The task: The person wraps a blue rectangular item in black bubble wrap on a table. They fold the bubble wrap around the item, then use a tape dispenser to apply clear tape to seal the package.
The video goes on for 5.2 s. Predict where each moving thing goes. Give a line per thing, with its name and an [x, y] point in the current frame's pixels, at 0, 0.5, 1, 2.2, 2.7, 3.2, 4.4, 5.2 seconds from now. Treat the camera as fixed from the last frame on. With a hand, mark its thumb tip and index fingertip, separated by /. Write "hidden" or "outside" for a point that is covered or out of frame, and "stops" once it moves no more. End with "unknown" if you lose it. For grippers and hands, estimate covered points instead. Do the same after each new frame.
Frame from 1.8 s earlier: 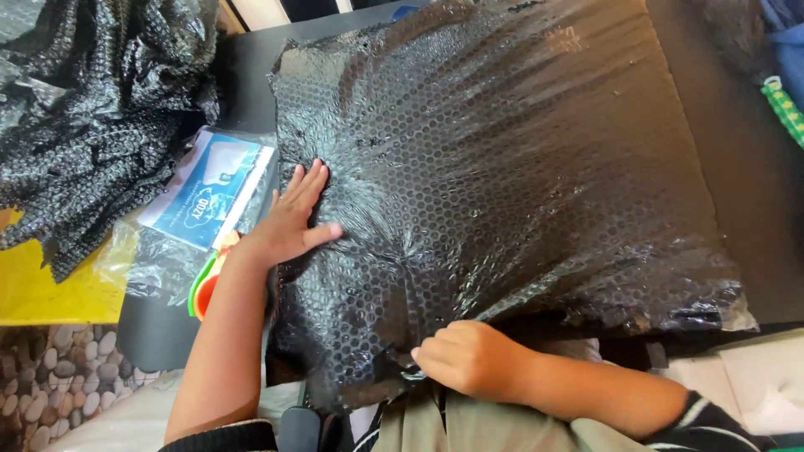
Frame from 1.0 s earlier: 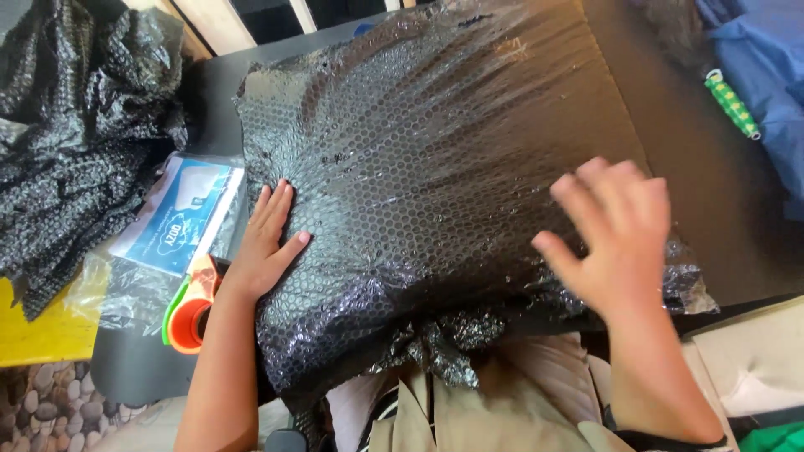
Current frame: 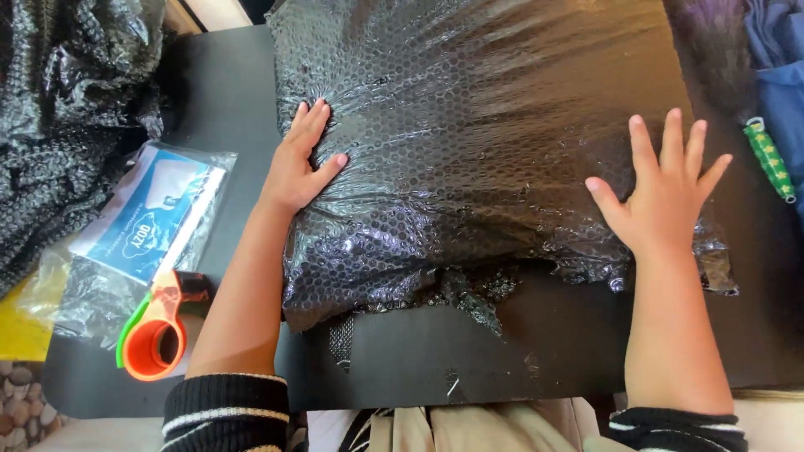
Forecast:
orange and green tape dispenser: [158, 331] [158, 331] [158, 331] [158, 331] [167, 341] [376, 371] [443, 348] [449, 372]
left hand: [344, 155]/[328, 106] [345, 160]/[327, 111] [346, 159]/[327, 109] [232, 268]/[161, 217] [209, 356]/[116, 325] [374, 421]/[352, 318] [443, 407]/[424, 305] [443, 417]/[430, 319]
right hand: [589, 181]/[635, 119] [462, 291]/[455, 278] [459, 284]/[459, 264] [407, 247]/[392, 223] [430, 294]/[412, 258] [502, 351]/[500, 336] [461, 332]/[493, 295] [501, 345]/[496, 345]

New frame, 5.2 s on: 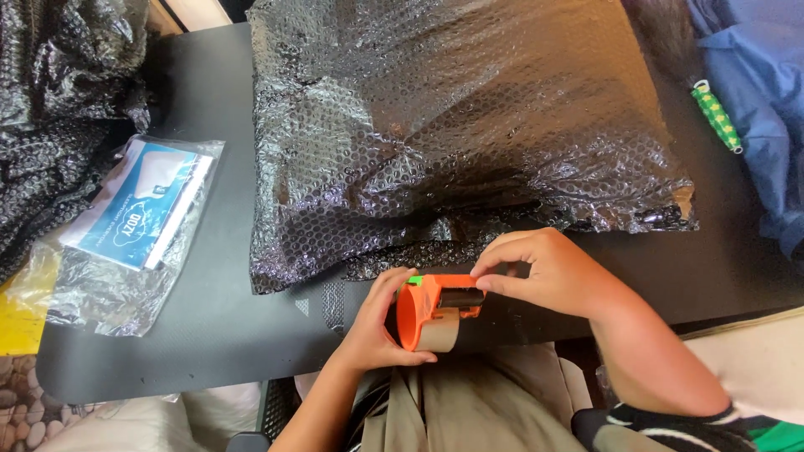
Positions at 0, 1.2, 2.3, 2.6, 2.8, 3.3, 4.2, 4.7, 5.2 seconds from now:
orange and green tape dispenser: [435, 313] [440, 319] [440, 320] [440, 320] [440, 319] [441, 320] [447, 331] [458, 351] [442, 326]
left hand: [432, 360]/[416, 273] [440, 365]/[418, 280] [439, 367]/[420, 282] [439, 367]/[419, 282] [439, 367]/[419, 282] [438, 365]/[419, 284] [438, 370]/[424, 300] [441, 375]/[435, 330] [437, 367]/[415, 296]
right hand: [480, 281]/[476, 284] [487, 294]/[492, 300] [487, 297]/[482, 302] [487, 299]/[488, 304] [483, 299]/[493, 304] [485, 282]/[495, 293] [497, 291]/[492, 307] [542, 263]/[530, 275] [593, 346]/[585, 355]

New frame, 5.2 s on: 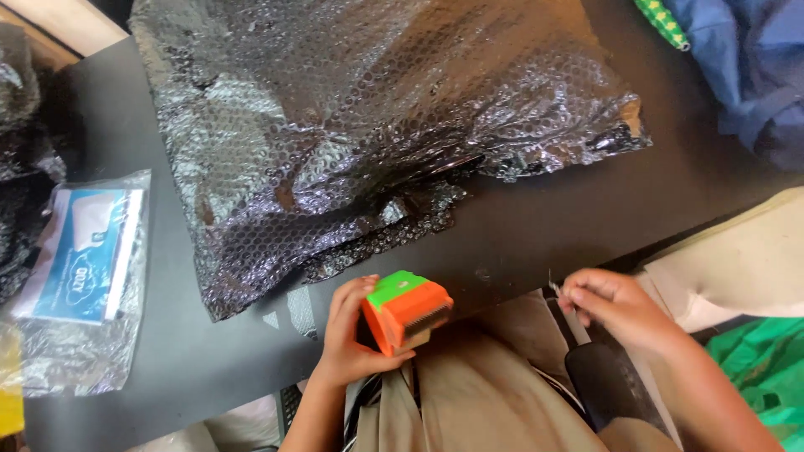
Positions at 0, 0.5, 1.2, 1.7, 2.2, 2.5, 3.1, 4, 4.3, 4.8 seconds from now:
orange and green tape dispenser: [403, 313] [393, 308] [394, 304] [390, 299] [383, 296] [375, 284] [377, 279] [376, 287] [379, 286] [385, 294]
strip of clear tape: hidden hidden hidden hidden hidden hidden hidden hidden [394, 326] [428, 248]
left hand: [412, 352]/[373, 289] [405, 351]/[364, 279] [406, 346]/[371, 275] [408, 347]/[361, 270] [399, 345]/[358, 262] [398, 324]/[353, 289] [399, 321]/[384, 307] [411, 326]/[392, 288] [412, 335]/[401, 310] [404, 351]/[377, 336]
right hand: [570, 288]/[565, 299] [571, 273]/[570, 277] [593, 277]/[591, 274] [405, 282]/[401, 277] [394, 280]/[403, 282] [391, 258]/[398, 260] [393, 255]/[394, 245] [382, 301]/[400, 303] [402, 331]/[427, 329] [435, 215]/[470, 219]

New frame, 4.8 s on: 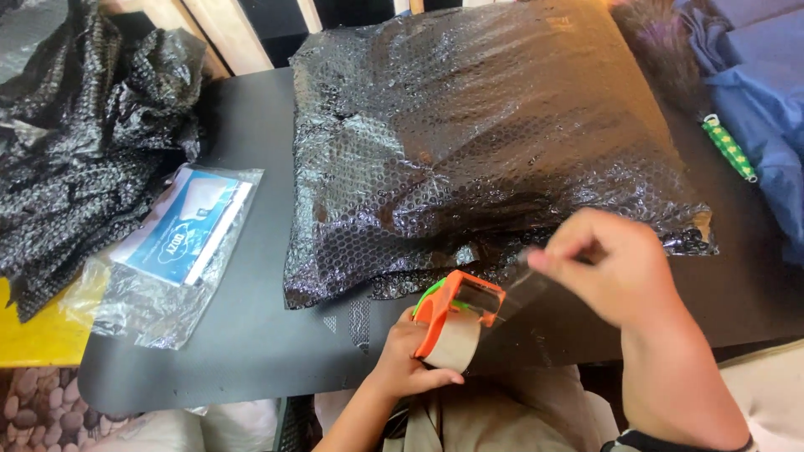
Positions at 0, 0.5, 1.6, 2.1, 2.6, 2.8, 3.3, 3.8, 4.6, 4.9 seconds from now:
orange and green tape dispenser: [454, 321] [452, 319] [452, 317] [452, 320] [454, 315] [454, 316] [454, 320] [465, 336] [161, 313] [178, 308]
strip of clear tape: [518, 284] [506, 280] [489, 244] [490, 249] [501, 270] [490, 251] [470, 267] [505, 287] [597, 276] [650, 258]
left hand: [464, 378]/[435, 360] [451, 362]/[428, 363] [455, 358]/[437, 356] [449, 360]/[438, 359] [456, 361]/[444, 361] [454, 361]/[444, 362] [453, 368]/[445, 365] [461, 383]/[455, 373] [204, 336]/[185, 341] [293, 293]/[259, 285]
right hand: [531, 257]/[562, 267] [509, 262]/[548, 257] [487, 222]/[517, 217] [496, 227]/[522, 222] [499, 249]/[533, 244] [490, 238]/[522, 233] [463, 258]/[485, 255] [513, 270]/[534, 282] [608, 282]/[623, 283] [638, 283]/[683, 272]

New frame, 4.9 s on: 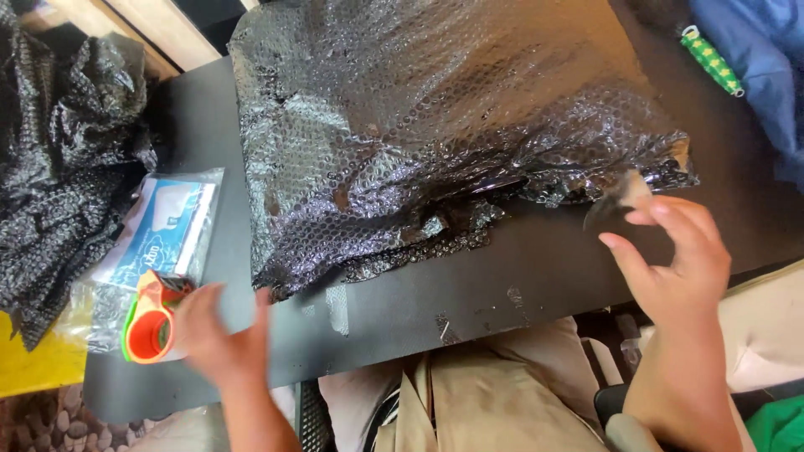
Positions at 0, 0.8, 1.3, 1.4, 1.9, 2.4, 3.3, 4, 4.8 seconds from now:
black bubble-wrapped package: [440, 98] [427, 97] [428, 102] [426, 99] [431, 102] [430, 99] [424, 81] stops
strip of clear tape: [618, 201] [597, 200] [513, 208] [519, 197] [493, 174] [459, 207] [470, 109] [509, 144] [448, 201]
left hand: [263, 288]/[223, 286] [437, 197]/[450, 200] [452, 209]/[452, 184] [451, 209]/[451, 188] [449, 215]/[443, 205] [453, 242]/[445, 191] [422, 170]/[422, 171] [412, 178]/[412, 180] [416, 170]/[404, 164]
right hand: [610, 229]/[651, 212] [585, 235]/[597, 219] [523, 221]/[513, 179] [527, 220]/[520, 169] [486, 248]/[503, 166] [476, 207]/[465, 195] [454, 147]/[486, 85] [540, 161]/[516, 130] [454, 201]/[471, 188]

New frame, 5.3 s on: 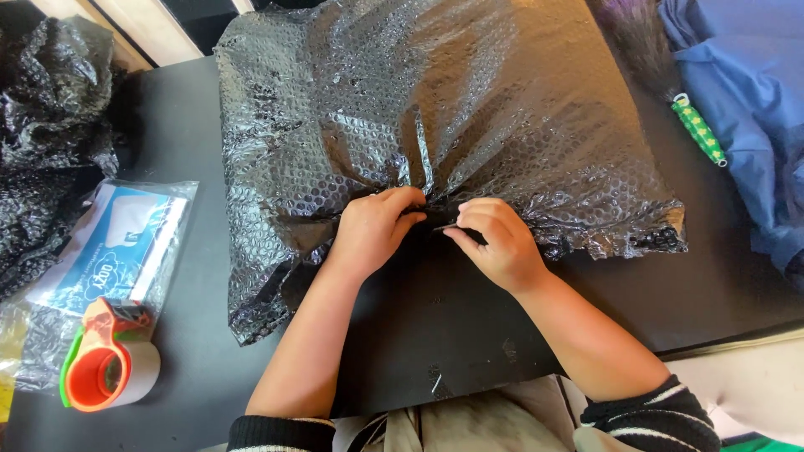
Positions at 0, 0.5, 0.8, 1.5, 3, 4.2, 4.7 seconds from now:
black bubble-wrapped package: [430, 128] [427, 128] [429, 126] [430, 122] [442, 121] [452, 101] [448, 101]
strip of clear tape: [443, 229] [442, 215] [446, 209] [433, 191] [437, 196] [481, 165] [481, 165]
left hand: [421, 213]/[424, 205] [421, 212]/[422, 213] [435, 230]/[423, 217] [426, 217]/[419, 194] [267, 252]/[233, 209] [300, 325]/[293, 313] [365, 302]/[365, 271]
right hand: [446, 225]/[459, 222] [447, 212]/[454, 210] [448, 208]/[458, 199] [440, 177]/[441, 163] [608, 180]/[617, 147] [399, 285]/[370, 258] [392, 269]/[403, 276]

